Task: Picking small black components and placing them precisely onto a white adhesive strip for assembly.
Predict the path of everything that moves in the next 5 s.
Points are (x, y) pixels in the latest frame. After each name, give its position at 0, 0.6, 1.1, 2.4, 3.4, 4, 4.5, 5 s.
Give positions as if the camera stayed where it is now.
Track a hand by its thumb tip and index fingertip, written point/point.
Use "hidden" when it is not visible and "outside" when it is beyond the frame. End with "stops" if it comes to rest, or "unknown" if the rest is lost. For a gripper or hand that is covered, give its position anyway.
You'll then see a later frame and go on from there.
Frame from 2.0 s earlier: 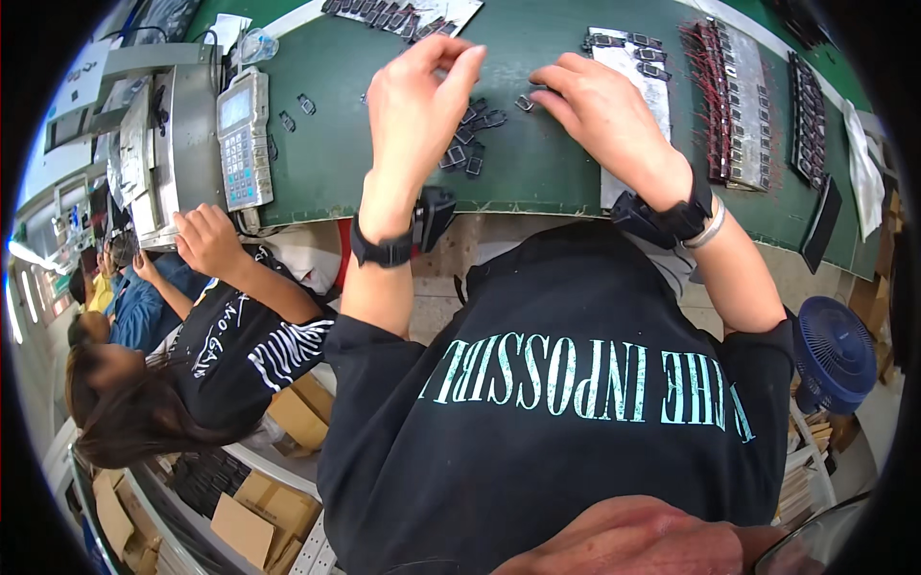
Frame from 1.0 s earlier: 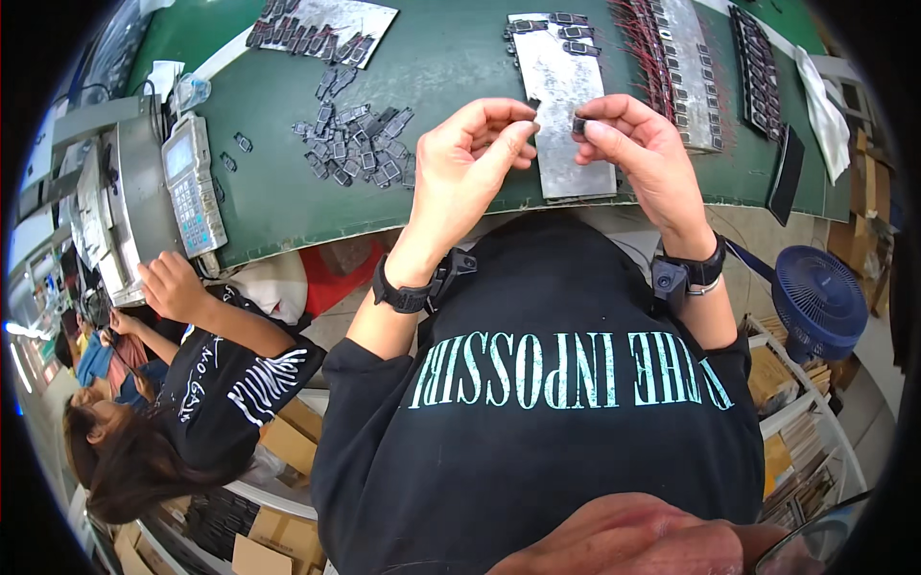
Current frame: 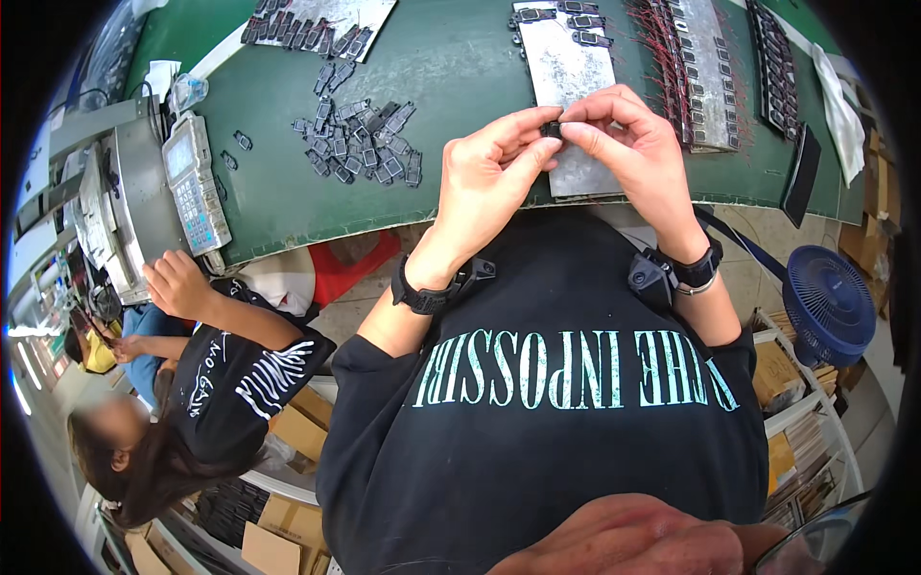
black plastic housing: (551, 129) (556, 140) (565, 145) (540, 30) stops
black plastic housing: hidden hidden hidden (405, 108) (572, 115) (570, 124) (568, 130) (537, 64)
small black speaker insert: hidden hidden hidden hidden (582, 111) (572, 124) (571, 129) hidden
left hand: (549, 145)/(550, 109) (553, 154)/(557, 127) (554, 154)/(561, 140) (408, 119)/(402, 108) (562, 127)/(571, 100) (562, 136)/(566, 109) (562, 139)/(566, 121) (527, 67)/(519, 65)
right hand: (573, 127)/(567, 113) (572, 139)/(568, 120) (575, 155)/(582, 144) (731, 46)/(725, 33) (597, 115)/(588, 99) (589, 125)/(586, 113) (577, 136)/(574, 115) (709, 72)/(703, 43)

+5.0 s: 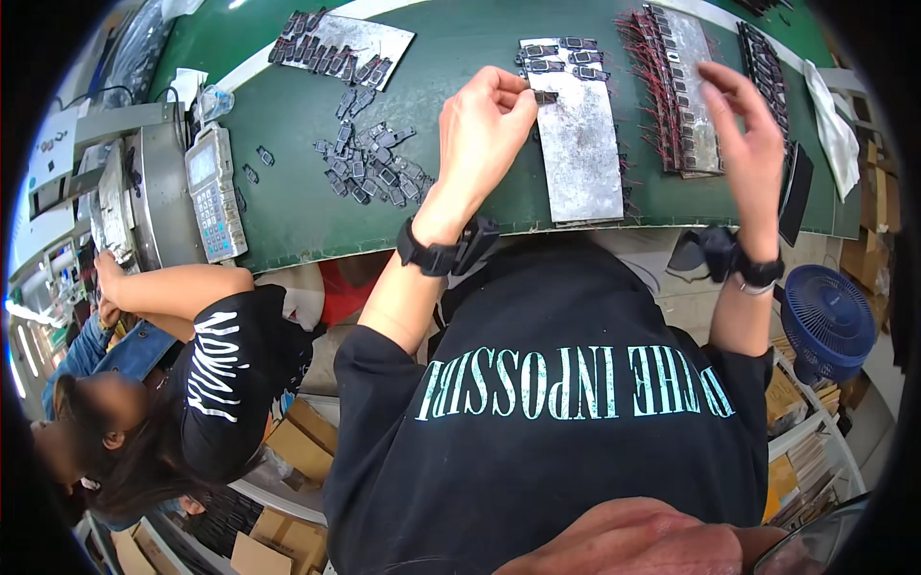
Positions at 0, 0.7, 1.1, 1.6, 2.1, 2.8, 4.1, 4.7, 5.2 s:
black plastic housing: hidden (411, 131) (478, 142) (488, 155) (541, 151) (551, 161) (560, 160) (567, 156) (580, 160)
small black speaker insert: hidden hidden (700, 104) (581, 167) (546, 149) (554, 161) (560, 159) (564, 156) (581, 160)
left hand: (534, 99)/(527, 97) (407, 135)/(402, 118) (471, 153)/(466, 138) (483, 167)/(473, 148) (528, 153)/(528, 142) (536, 163)/(539, 154) unknown
right hand: (700, 97)/(695, 70) (724, 84)/(722, 74) (722, 115)/(719, 94) (598, 168)/(585, 154) (560, 149)/(552, 137) (563, 162)/(557, 150) (581, 169)/(576, 157) (587, 166)/(583, 148) (592, 172)/(587, 152)

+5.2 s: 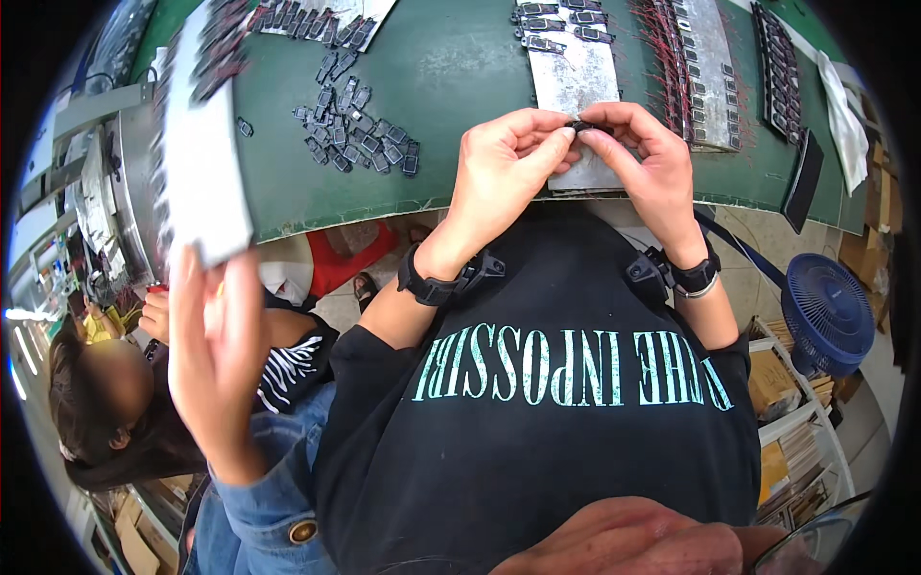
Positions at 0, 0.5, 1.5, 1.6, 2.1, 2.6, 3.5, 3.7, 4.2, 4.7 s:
black plastic housing: (577, 126) (596, 122) (604, 133) (609, 129) (604, 132) (604, 135) (597, 149) (608, 74) (600, 60) (591, 47)
small black speaker insert: (578, 126) (591, 123) (604, 133) (608, 129) (602, 132) (603, 135) hidden hidden hidden hidden
left hand: (561, 129)/(566, 128) (576, 120)/(582, 126) (590, 124)/(595, 132) (591, 123)/(595, 129) unknown
right hand: (590, 140)/(585, 118) (619, 135)/(615, 117) (616, 134)/(610, 127) (623, 130)/(616, 122) (615, 134)/(614, 127) (615, 139)/(608, 121) (616, 164)/(600, 136) (709, 103)/(698, 79) (730, 78)/(723, 58) (737, 72)/(735, 59)

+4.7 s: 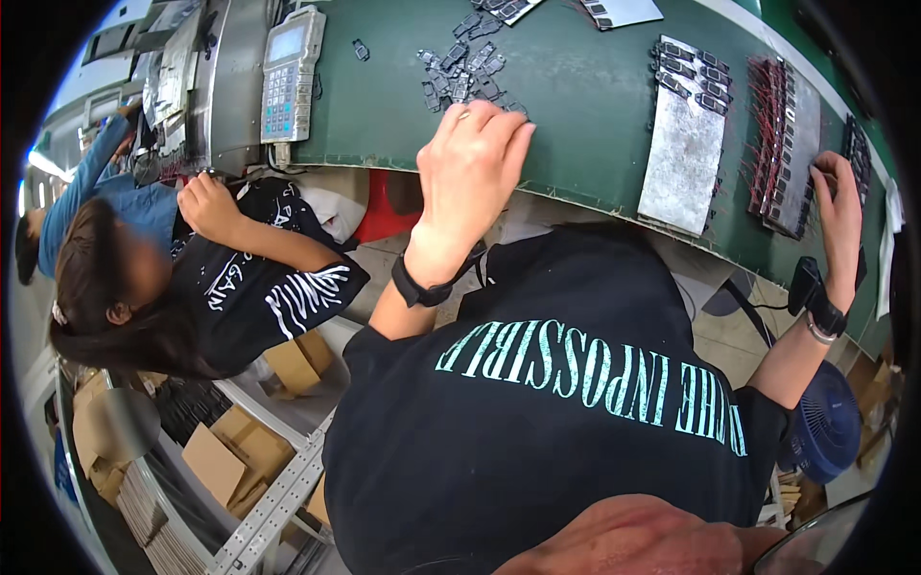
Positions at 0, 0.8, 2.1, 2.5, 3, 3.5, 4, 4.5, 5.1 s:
black plastic housing: hidden (610, 141) (665, 157) (672, 167) (681, 171) (695, 183) (705, 182) (709, 137) (717, 122)
small black speaker insert: hidden (684, 190) (667, 159) (672, 167) (683, 172) (694, 183) (705, 183) hidden hidden
left hand: (534, 133)/(530, 125) (589, 146)/(593, 130) (656, 156)/(659, 149) (661, 163)/(664, 155) (673, 164)/(677, 159) (680, 182)/(679, 170) (693, 177)/(701, 168) (698, 139)/(688, 133) (679, 131)/(679, 121)
right hand: (818, 172)/(819, 161) (700, 196)/(694, 176) (678, 167)/(674, 152) (682, 170)/(678, 157) (691, 176)/(686, 165) (698, 190)/(698, 171) (714, 192)/(711, 176) (800, 207)/(808, 184) (819, 194)/(819, 181)

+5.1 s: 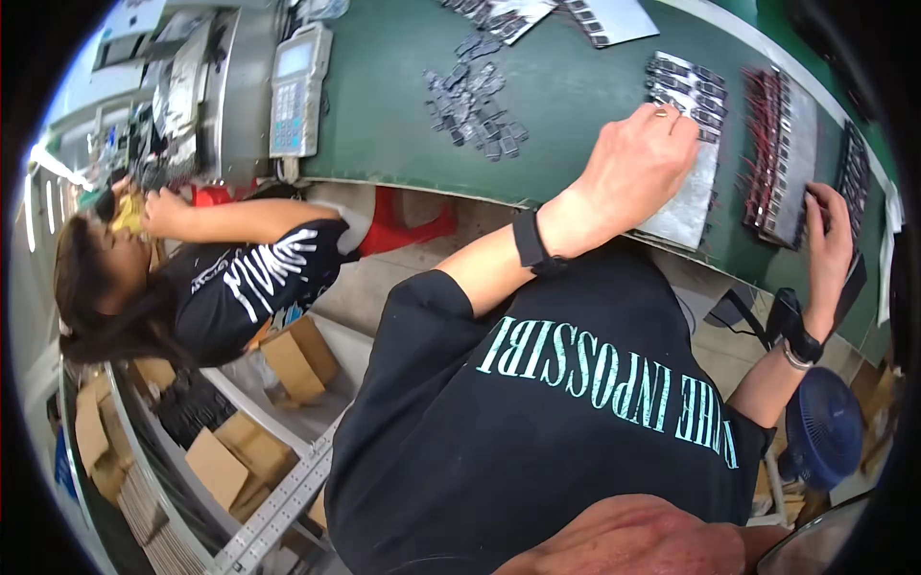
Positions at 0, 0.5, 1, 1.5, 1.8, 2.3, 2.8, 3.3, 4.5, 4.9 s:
black plastic housing: hidden (553, 127) (580, 129) (584, 127) (582, 131) (660, 170) (654, 162) (657, 168) (659, 180) (687, 203)
small black speaker insert: hidden (821, 200) (721, 185) (757, 267) (775, 279) (684, 194) (661, 166) (660, 169) (660, 180) hidden
left hand: (669, 146)/(669, 137) (568, 164)/(563, 150) (571, 144)/(567, 127) (571, 137)/(568, 122) (568, 137)/(565, 127) (635, 161)/(643, 145) (643, 162)/(650, 147) (645, 168)/(651, 155) (649, 174)/(648, 169) (668, 194)/(665, 184)
right hand: (812, 200)/(812, 187) (818, 206)/(821, 194) (736, 188)/(728, 171) (754, 282)/(756, 270) (770, 289)/(775, 277) (697, 207)/(696, 187) (671, 175)/(668, 157) (670, 180)/(669, 169) (669, 191)/(668, 151) (707, 215)/(716, 182)

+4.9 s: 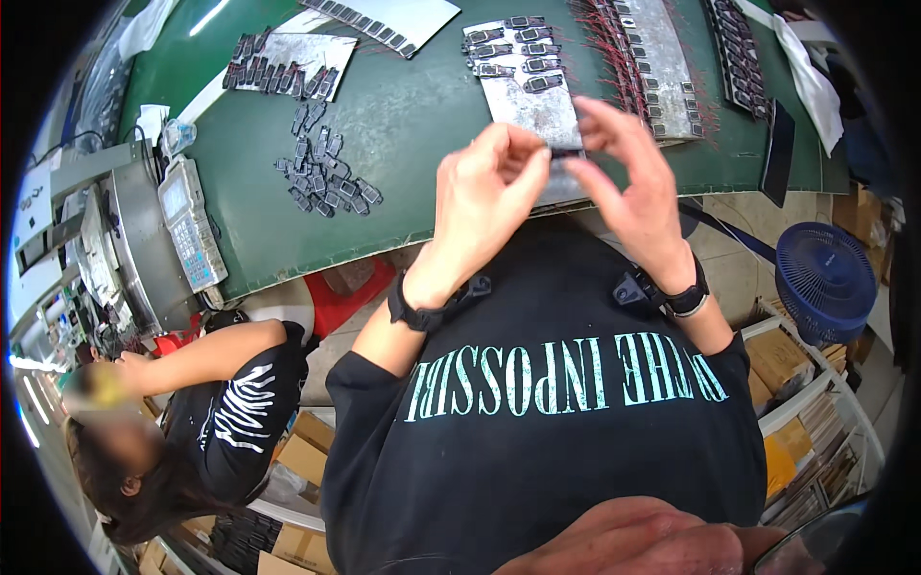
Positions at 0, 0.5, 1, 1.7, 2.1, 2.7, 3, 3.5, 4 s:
black plastic housing: (566, 152) (547, 106) stops
black plastic housing: hidden hidden hidden hidden hidden hidden hidden (410, 170) (516, 145)
small black speaker insert: hidden hidden hidden hidden hidden hidden (734, 126) (580, 135) (523, 148)
black plastic housing: hidden hidden hidden hidden hidden hidden (400, 158) (399, 145) (398, 131)
left hand: (541, 155)/(534, 147) (530, 104)/(525, 101) (523, 137)/(522, 127) (469, 144)/(466, 135) (429, 137)/(424, 128) (352, 181)/(349, 174) (410, 186)/(408, 171) (425, 179)/(414, 170) (506, 163)/(508, 137)
right hand: (589, 155)/(581, 117) (672, 192)/(669, 168) (632, 207)/(637, 165) (652, 268)/(657, 258) (706, 96)/(695, 77) (783, 104)/(778, 87) (734, 135)/(725, 108) (594, 135)/(578, 125) (540, 147)/(531, 135)

